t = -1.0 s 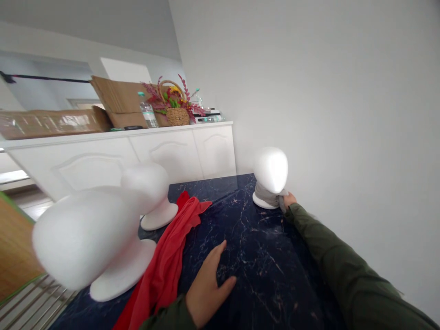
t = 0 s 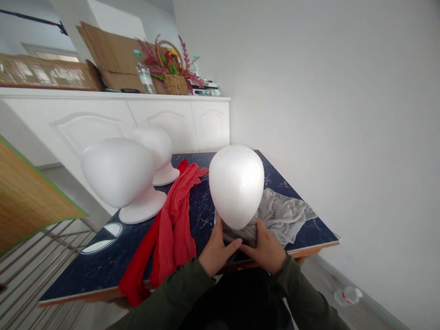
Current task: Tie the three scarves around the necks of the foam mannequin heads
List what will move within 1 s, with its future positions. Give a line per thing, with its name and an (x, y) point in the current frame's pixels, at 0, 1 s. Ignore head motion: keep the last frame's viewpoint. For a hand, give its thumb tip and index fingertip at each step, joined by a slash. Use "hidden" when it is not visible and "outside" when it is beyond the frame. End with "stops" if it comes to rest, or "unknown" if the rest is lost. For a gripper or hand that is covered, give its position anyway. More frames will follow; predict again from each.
gray scarf: (272, 220) (242, 258)
left hand: (238, 239)/(226, 212) (233, 242)/(228, 228)
right hand: (244, 245)/(254, 216) (243, 267)/(236, 259)

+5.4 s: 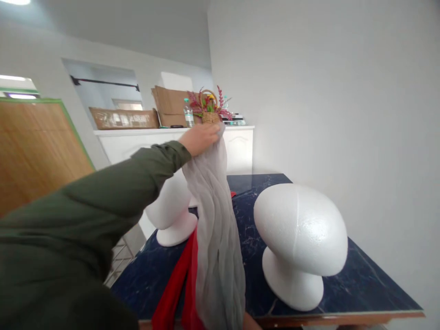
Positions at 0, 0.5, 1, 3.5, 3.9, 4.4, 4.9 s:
gray scarf: (217, 229) (216, 241) (216, 247) stops

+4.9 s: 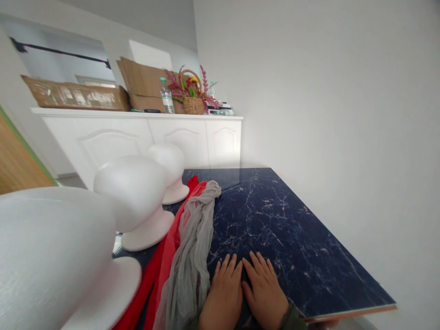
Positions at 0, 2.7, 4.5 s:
white foam mannequin head: (56, 261) (220, 191) (256, 189)
left hand: (234, 284)/(243, 264) (207, 237)/(214, 220) unknown

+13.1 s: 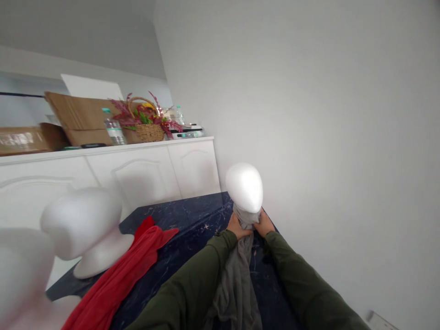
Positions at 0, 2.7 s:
white foam mannequin head: (245, 193) (221, 219)
white foam mannequin head: (24, 284) (40, 289)
left hand: (250, 232)/(240, 209) outside
right hand: (254, 223)/(256, 206) outside/(9, 323)

